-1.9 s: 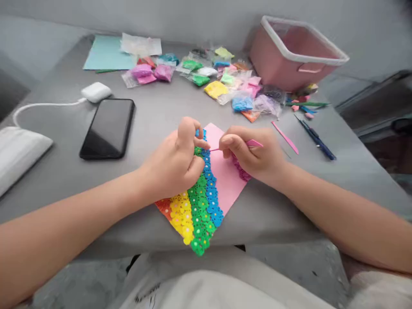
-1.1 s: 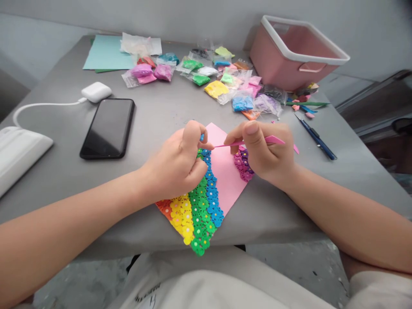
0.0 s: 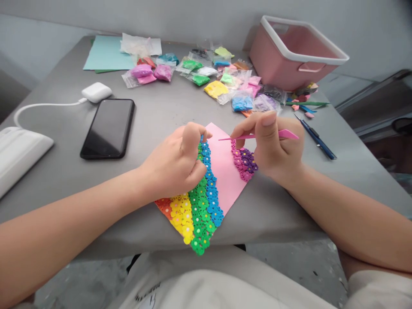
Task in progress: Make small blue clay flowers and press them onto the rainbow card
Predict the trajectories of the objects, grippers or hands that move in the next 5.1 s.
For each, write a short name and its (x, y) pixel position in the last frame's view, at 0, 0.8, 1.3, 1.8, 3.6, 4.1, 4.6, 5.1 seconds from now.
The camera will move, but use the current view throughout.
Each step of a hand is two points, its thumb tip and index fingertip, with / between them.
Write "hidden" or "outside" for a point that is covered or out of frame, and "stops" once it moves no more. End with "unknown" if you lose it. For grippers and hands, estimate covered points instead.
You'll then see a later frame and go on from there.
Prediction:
pink clay sculpting tool: (259, 136) (262, 133) (277, 123) (266, 158) (264, 161) (268, 156) (271, 151) (275, 145)
pink card with rainbow clay flowers: (203, 185) (203, 186) (204, 194) stops
small lump of blue clay: (202, 137) (200, 139) (197, 129) hidden (185, 127) (186, 126) (184, 125) (184, 123)
left hand: (196, 159)/(205, 147) (200, 158)/(201, 149) (207, 139)/(205, 138) (224, 147)/(230, 151) (231, 148)/(188, 141) (227, 145)/(190, 140) (220, 131)/(189, 137) (214, 125)/(190, 134)
right hand: (262, 115)/(233, 145) (268, 109)/(236, 143) (257, 105)/(233, 117) (219, 153)/(217, 154) (226, 152)/(212, 152) unknown

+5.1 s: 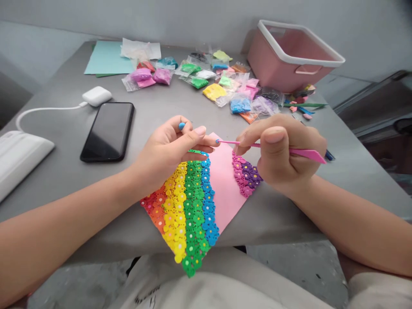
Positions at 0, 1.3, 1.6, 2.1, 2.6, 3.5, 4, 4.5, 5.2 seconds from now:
pink clay sculpting tool: (270, 148) (235, 144) (235, 144) (255, 133) (264, 131) (275, 136) (266, 163) (272, 142) (269, 146)
small lump of blue clay: (182, 126) (195, 135) (196, 137) (203, 144) (203, 144) hidden hidden (212, 143) (195, 133)
left hand: (211, 127)/(188, 136) (192, 158)/(196, 146) (193, 158)/(198, 148) (199, 162)/(206, 152) (206, 164)/(205, 154) (216, 138)/(215, 128) (231, 146)/(204, 136) (215, 139)/(218, 144) (222, 137)/(216, 138)
right hand: (268, 133)/(240, 153) (215, 138)/(221, 153) (213, 138)/(220, 154) (252, 109)/(230, 143) (276, 102)/(235, 139) (227, 131)/(226, 131) (220, 153)/(215, 154) (240, 129)/(243, 145) (228, 137)/(228, 140)

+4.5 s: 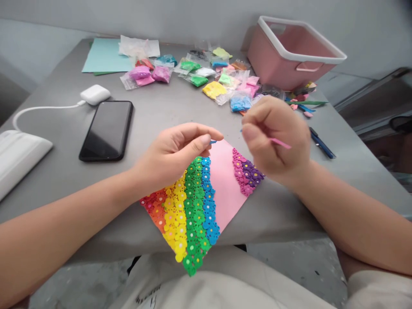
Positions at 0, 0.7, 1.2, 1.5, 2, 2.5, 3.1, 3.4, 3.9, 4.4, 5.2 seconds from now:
pink clay sculpting tool: (274, 141) (270, 144) (264, 147) (259, 160) (255, 170) (285, 142) (273, 146) (268, 145) (259, 133) (238, 136) (235, 136)
small lump of blue clay: (212, 142) (195, 132) (182, 124) (183, 130) (178, 127) (180, 128) (180, 130) (181, 130) (171, 112) (189, 127) (191, 128)
left hand: (216, 138)/(219, 142) (222, 136)/(216, 136) (203, 118)/(191, 136) (227, 142)/(192, 137) (225, 143)/(185, 134) (223, 142)/(186, 136) (209, 131)/(189, 136) (208, 130)/(192, 136) (199, 133)/(179, 120) (198, 157)/(192, 138) (194, 158)/(197, 141)
right hand: (241, 127)/(244, 143) (228, 135)/(229, 139) (226, 136)/(228, 143) (222, 145)/(217, 148) (234, 147)/(207, 141) (312, 117)/(254, 149) (266, 128)/(240, 153) (255, 127)/(238, 153) (243, 120)/(236, 140) (217, 133)/(223, 144) (212, 130)/(220, 143)

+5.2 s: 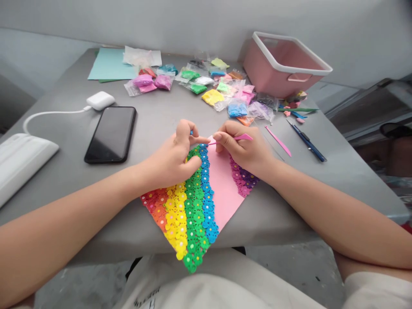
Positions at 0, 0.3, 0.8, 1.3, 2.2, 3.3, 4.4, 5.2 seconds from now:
pink clay sculpting tool: (232, 140) (233, 139) (233, 140) (265, 137) (253, 156) (265, 161) (266, 145) (264, 153)
small lump of blue clay: (191, 132) (193, 135) (194, 136) (201, 139) (217, 146) hidden hidden (186, 130)
left hand: (194, 161)/(197, 144) (195, 160)/(197, 146) (193, 162)/(197, 147) (206, 131)/(208, 144) (219, 145)/(217, 136) (227, 151)/(218, 151) (218, 136)/(210, 133) (226, 144)/(193, 138)
right hand: (211, 134)/(218, 146) (217, 127)/(223, 149) (215, 130)/(220, 148) (246, 118)/(230, 134) (226, 143)/(225, 152) (222, 151)/(209, 153) (224, 141)/(224, 144) (219, 150)/(220, 153)

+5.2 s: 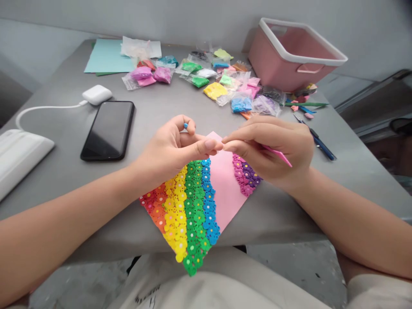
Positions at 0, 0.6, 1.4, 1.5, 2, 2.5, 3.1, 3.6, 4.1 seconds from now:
pink clay sculpting tool: (272, 151) (268, 164) (272, 138) (271, 138) (272, 140) (251, 134) (236, 139) (235, 140) (242, 135)
small lump of blue clay: (185, 126) (185, 129) (186, 130) (185, 129) (180, 122) (175, 116) (191, 130) (193, 133) (193, 132)
left hand: (229, 142)/(193, 134) (226, 151)/(191, 141) (226, 138)/(190, 141) (226, 134)/(192, 141) (215, 112)/(198, 136) (195, 109)/(185, 124) (206, 140)/(194, 141) (207, 145)/(196, 144) (209, 148)/(197, 146)
right hand: (222, 147)/(222, 150) (222, 160)/(209, 149) (275, 120)/(242, 148) (273, 118)/(242, 148) (255, 118)/(240, 150) (231, 121)/(227, 144) (212, 135)/(220, 148) (210, 138)/(217, 148) (226, 121)/(223, 144)

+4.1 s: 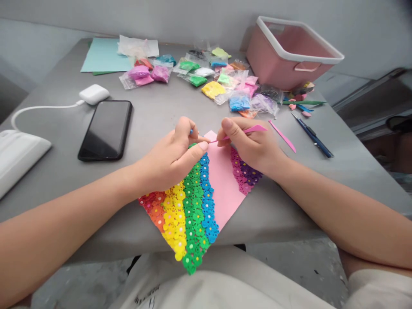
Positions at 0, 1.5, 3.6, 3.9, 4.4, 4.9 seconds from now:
pink clay sculpting tool: (239, 134) (268, 158) hidden (261, 144) (253, 143) (233, 133)
small lump of blue clay: (191, 131) hidden (181, 126) (181, 124) (180, 122) (186, 120)
left hand: (207, 147)/(195, 145) (225, 143)/(206, 138) (220, 140)/(185, 139) (213, 128)/(189, 134) (205, 124)/(188, 131) (199, 143)/(189, 131)
right hand: (223, 119)/(221, 143) (220, 146)/(219, 152) unknown

